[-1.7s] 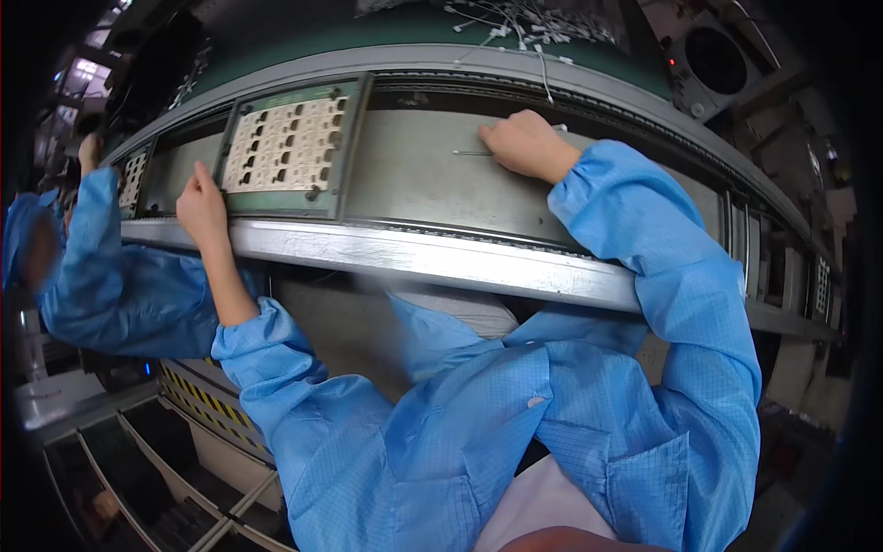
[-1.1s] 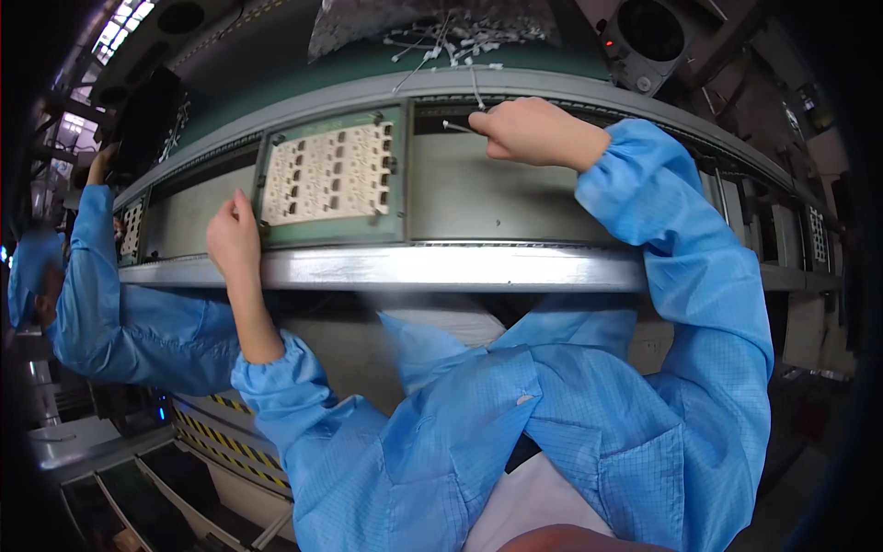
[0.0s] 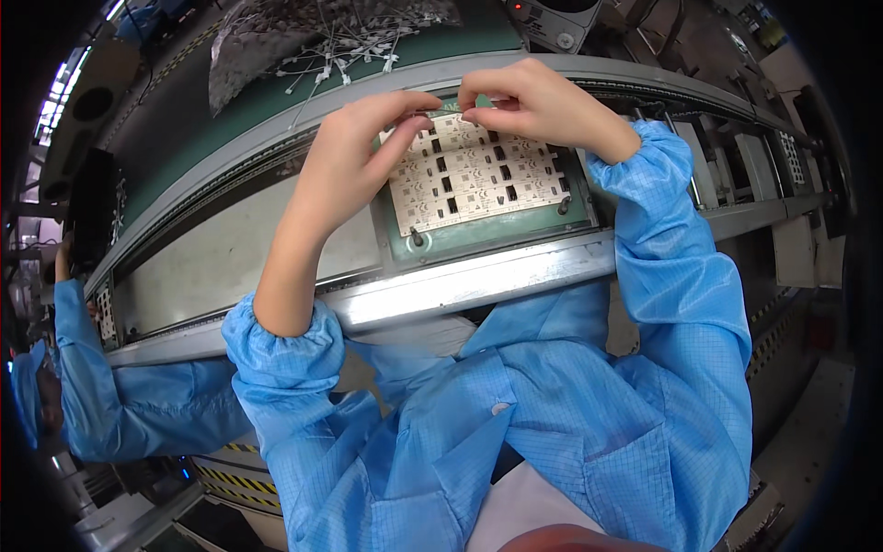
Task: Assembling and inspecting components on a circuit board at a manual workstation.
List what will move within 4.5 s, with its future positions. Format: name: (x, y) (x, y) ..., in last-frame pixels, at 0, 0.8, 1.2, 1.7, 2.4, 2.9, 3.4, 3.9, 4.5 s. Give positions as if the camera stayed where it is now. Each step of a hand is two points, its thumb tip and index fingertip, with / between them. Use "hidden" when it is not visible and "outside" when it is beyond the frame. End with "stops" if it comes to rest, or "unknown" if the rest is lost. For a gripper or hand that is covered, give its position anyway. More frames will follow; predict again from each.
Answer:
white connector wire: (447, 112) (360, 77) (380, 83) (358, 96) (357, 91) (369, 93) stops
white connector wire: hidden (440, 61) (444, 63) (451, 66) (455, 71) (445, 62) (431, 72) (441, 80) (441, 75)
white connector wire: (308, 98) (308, 98) (308, 98) (308, 98) (308, 98) (308, 98) (296, 79) (285, 72) (268, 61)
left hand: (426, 126)/(437, 103) (356, 100)/(354, 94) (369, 126)/(368, 121) (367, 135)/(367, 128) (371, 129)/(374, 122) (381, 147)/(380, 136) (271, 120)/(282, 103) (260, 72)/(262, 72) (233, 68)/(234, 52)
right hand: (472, 121)/(469, 109) (455, 64)/(442, 57) (453, 47)/(451, 41) (465, 73)/(463, 71) (467, 72)/(465, 70) (466, 80)/(462, 75) (456, 97)/(457, 92) (465, 113)/(461, 109) (487, 122)/(462, 114)

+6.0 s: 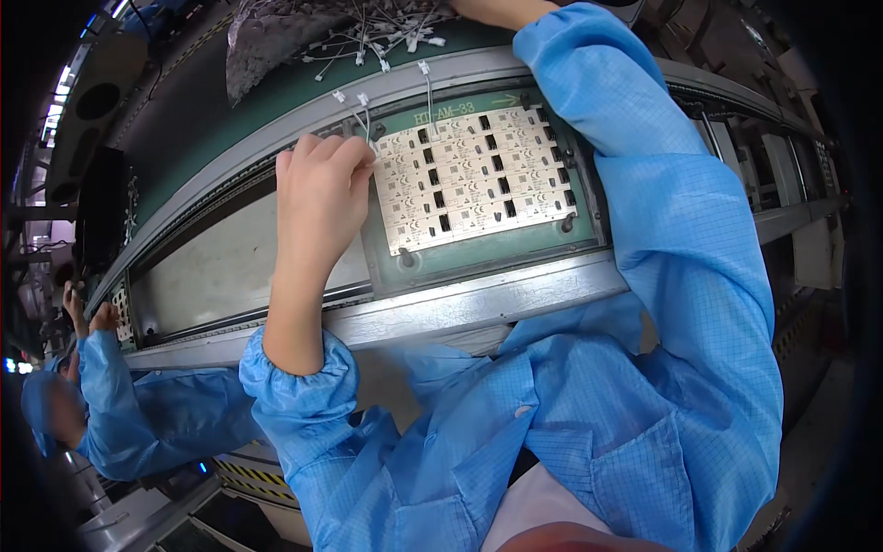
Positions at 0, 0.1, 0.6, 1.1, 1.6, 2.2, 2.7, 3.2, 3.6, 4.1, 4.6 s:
white connector wire: hidden hidden hidden hidden hidden (554, 51) (528, 39) (482, 89) (477, 91) (480, 88) (485, 96)
white connector wire: hidden hidden hidden hidden hidden hidden hidden hidden hidden (305, 37) (347, 132)
left hand: (363, 167)/(366, 163) (360, 167)/(364, 163) (358, 169)/(363, 161) (363, 174)/(358, 167) (354, 180)/(354, 171) (370, 192)/(366, 183) (363, 66)/(364, 52) (323, 21)/(327, 15) (298, 38)/(299, 31) (284, 78)/(288, 63) (351, 182)/(354, 169)
right hand: outside outside (522, 12)/(515, 0) (570, 54)/(567, 51) (568, 54)/(568, 51) (559, 58)/(565, 50) (539, 64)/(530, 53) (497, 118)/(497, 114) (493, 114)/(486, 103) (513, 121)/(491, 118) (397, 62)/(407, 59)

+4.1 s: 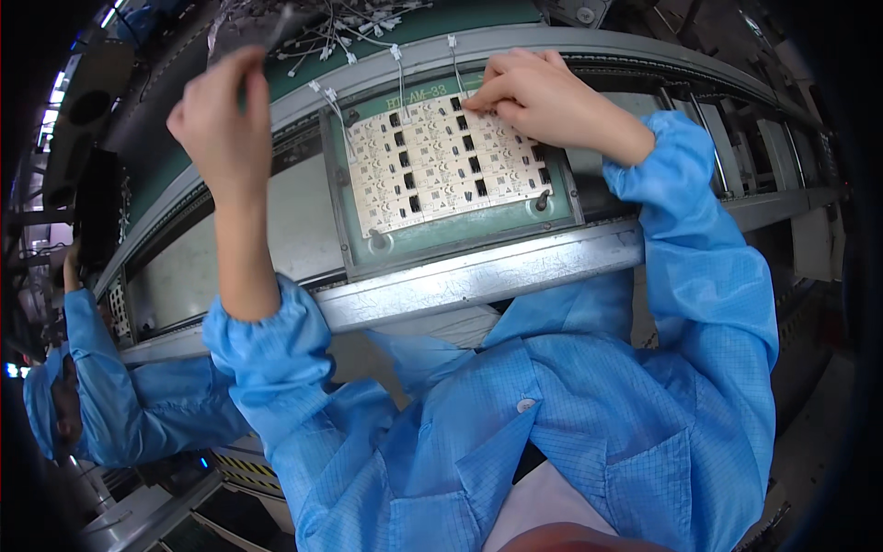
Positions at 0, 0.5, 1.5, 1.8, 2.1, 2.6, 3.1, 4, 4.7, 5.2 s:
white connector wire: (276, 30) (323, 120) (347, 138) stops
white connector wire: hidden (356, 31) hidden hidden hidden hidden hidden (410, 78) (409, 98) (405, 100)
left hand: (261, 70)/(263, 55) (331, 167)/(333, 155) (345, 182)/(344, 174) (341, 181)/(339, 173) (341, 183)/(338, 174) (339, 185)/(338, 176) (325, 198)/(340, 181) (287, 76)/(296, 69) (229, 62)/(235, 59) (280, 108)/(272, 103)
right hand: (496, 100)/(474, 97) (380, 42)/(390, 38) (533, 10)/(548, 13) (532, 13)/(530, 13) (530, 18)/(514, 15) (523, 24)/(507, 21) (521, 26)/(507, 24) (429, 107)/(428, 96) (430, 128)/(428, 119) (446, 143)/(430, 142)

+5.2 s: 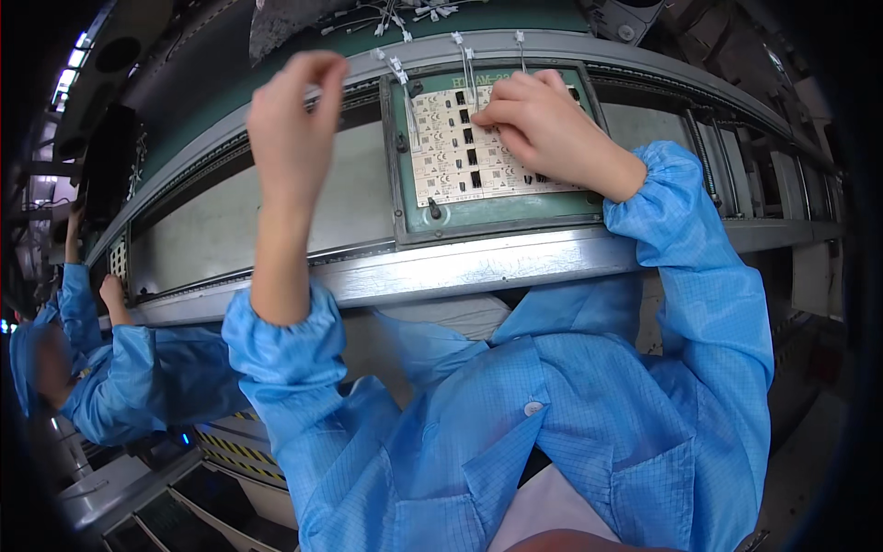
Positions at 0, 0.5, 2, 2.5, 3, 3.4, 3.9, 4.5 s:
white connector wire: (313, 97) (411, 123) (411, 128) stops
white connector wire: hidden hidden (588, 34) (583, 46) (558, 83) (542, 86) (538, 84) (555, 101)
left hand: (347, 70)/(337, 63) (413, 165)/(408, 159) (404, 192)/(411, 171) (365, 29)/(362, 18) (363, 2)/outside outside outside (382, 163)/(385, 153)
right hand: (500, 129)/(483, 126) (440, 5)/(442, 4) (580, 45)/(570, 43) (567, 87)/(546, 59) (548, 98)/(549, 91) (538, 111)/(542, 108) (544, 115)/(539, 111) (444, 41)/(429, 33)

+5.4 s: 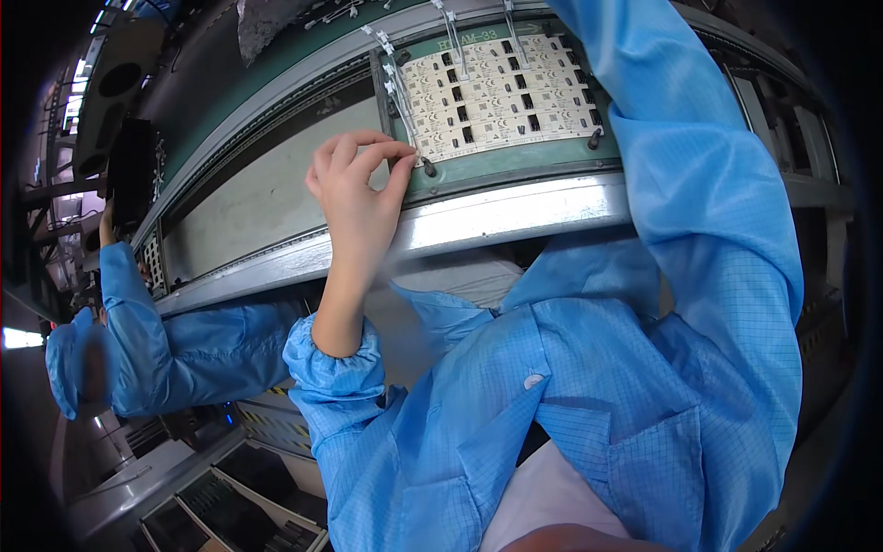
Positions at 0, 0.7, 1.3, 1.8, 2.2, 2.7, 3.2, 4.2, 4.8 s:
white connector wire: hidden hidden hidden hidden hidden outside (542, 3) (512, 50) (503, 49)
white connector wire: hidden hidden hidden hidden hidden hidden hidden (340, 14) (462, 40)
left hand: (408, 161)/(406, 156) (405, 170)/(407, 158) (400, 171)/(410, 155) (399, 173)/(411, 155) (395, 184)/(413, 161) (403, 187)/(408, 163) (350, 21)/(366, 6) outside (470, 85)/(467, 78)
right hand: outside outside (542, 8)/(528, 9) (538, 24)/(525, 23) (539, 1)/outside (566, 15)/(558, 2) (571, 31)/(564, 18) (535, 83)/(539, 78) (543, 84)/(536, 79)

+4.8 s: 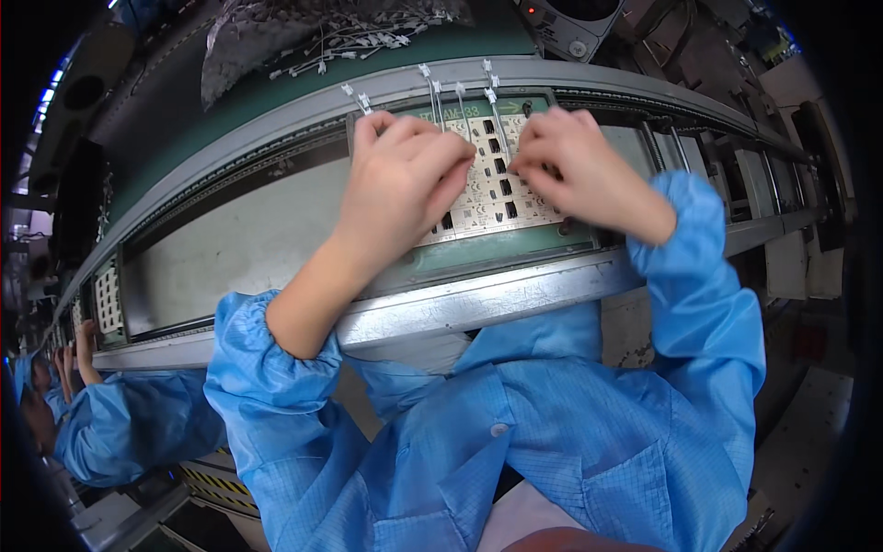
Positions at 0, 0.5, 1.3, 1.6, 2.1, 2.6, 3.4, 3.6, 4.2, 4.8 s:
white connector wire: (464, 117) (455, 135) (457, 132) (453, 134) stops
white connector wire: hidden hidden hidden hidden hidden (526, 104) (501, 141) (507, 144) (501, 147) (496, 164)
white connector wire: hidden hidden hidden hidden hidden hidden hidden hidden (460, 33) (446, 45)
left hand: (462, 166)/(463, 160) (446, 186)/(445, 182) (429, 182)/(434, 176) (423, 183)/(425, 174) (446, 206)/(440, 186) (353, 61)/(358, 52) (340, 45)/(339, 41) (337, 46)/(337, 40) (337, 8)/(336, 5) (398, 11)/outside
right hand: (527, 167)/(520, 160) (393, 26)/(391, 23) (604, 54)/(596, 50) (607, 77)/(597, 73) (606, 85)/(602, 80) (564, 144)/(556, 132) (527, 193)/(524, 188) (533, 197)/(526, 190) (525, 167)/(513, 163) (484, 41)/(476, 34)

